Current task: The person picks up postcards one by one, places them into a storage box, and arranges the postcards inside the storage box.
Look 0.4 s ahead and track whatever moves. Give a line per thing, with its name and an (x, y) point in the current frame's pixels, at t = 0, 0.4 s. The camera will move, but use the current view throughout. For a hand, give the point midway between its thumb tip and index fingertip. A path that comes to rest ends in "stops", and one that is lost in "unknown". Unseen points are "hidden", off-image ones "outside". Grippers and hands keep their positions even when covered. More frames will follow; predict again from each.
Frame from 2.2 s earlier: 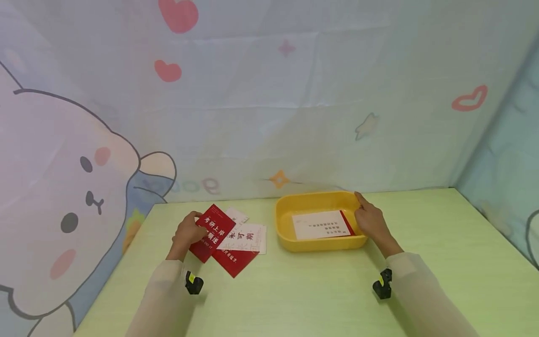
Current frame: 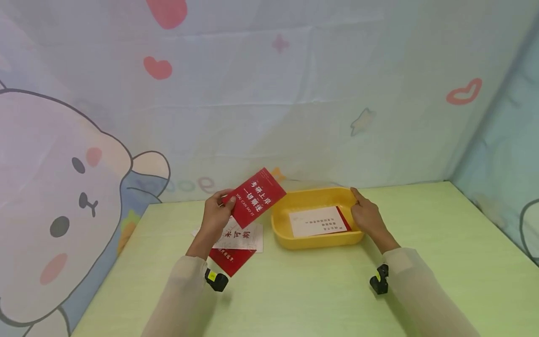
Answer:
red postcard with large white characters: (254, 198) (268, 197)
left hand: (245, 192) (258, 190)

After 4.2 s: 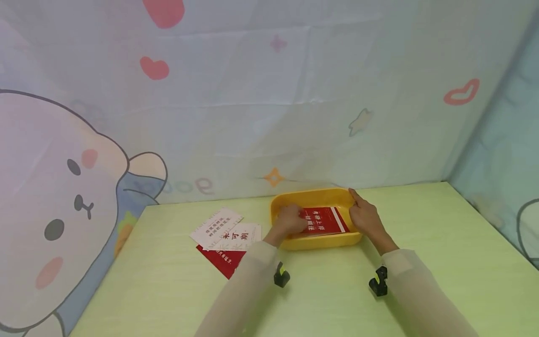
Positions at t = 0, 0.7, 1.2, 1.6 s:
left hand: (311, 216) (311, 215) (310, 212) (305, 202)

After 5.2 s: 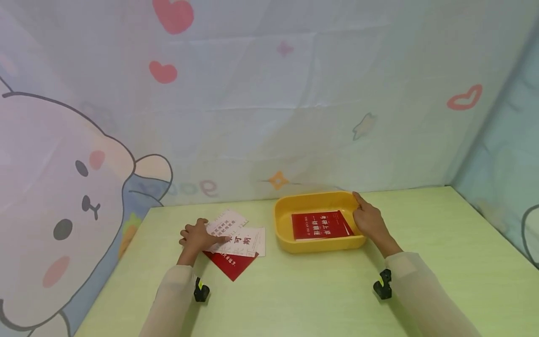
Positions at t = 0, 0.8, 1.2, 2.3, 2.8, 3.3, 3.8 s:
white postcard with two lines of small text: (223, 227) (225, 224) (226, 221) (242, 217) (247, 214) (257, 208) (276, 213)
left hand: (227, 225) (226, 222) (226, 217) (238, 206) (242, 203) (252, 202) (267, 202)

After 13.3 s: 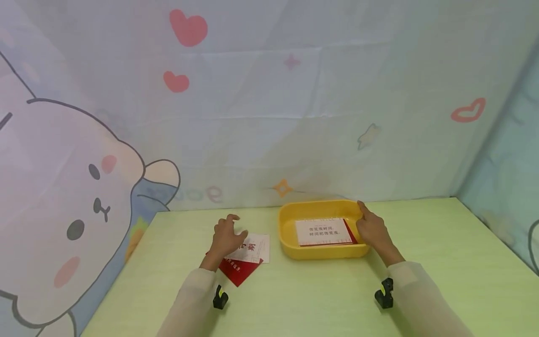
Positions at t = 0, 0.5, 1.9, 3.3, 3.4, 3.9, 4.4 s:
white postcard with four large red characters: (243, 247) (240, 247) (238, 247) (244, 235) (244, 233) (245, 225) (255, 219)
left hand: (252, 220) (246, 228) (239, 233) (233, 220) (233, 219) (230, 214) (239, 209)

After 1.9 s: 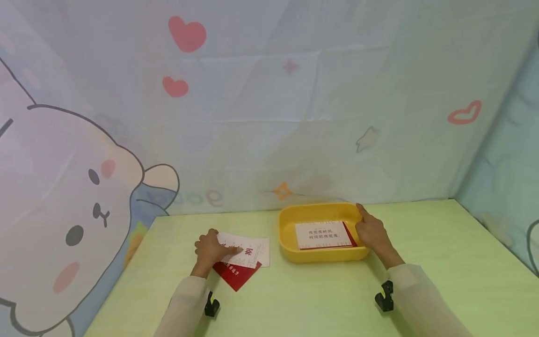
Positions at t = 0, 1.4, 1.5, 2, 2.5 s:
white postcard with four large red characters: (237, 251) (244, 239) (243, 237) (244, 229) (255, 222)
left hand: (239, 236) (233, 224) (232, 223) (230, 218) (239, 212)

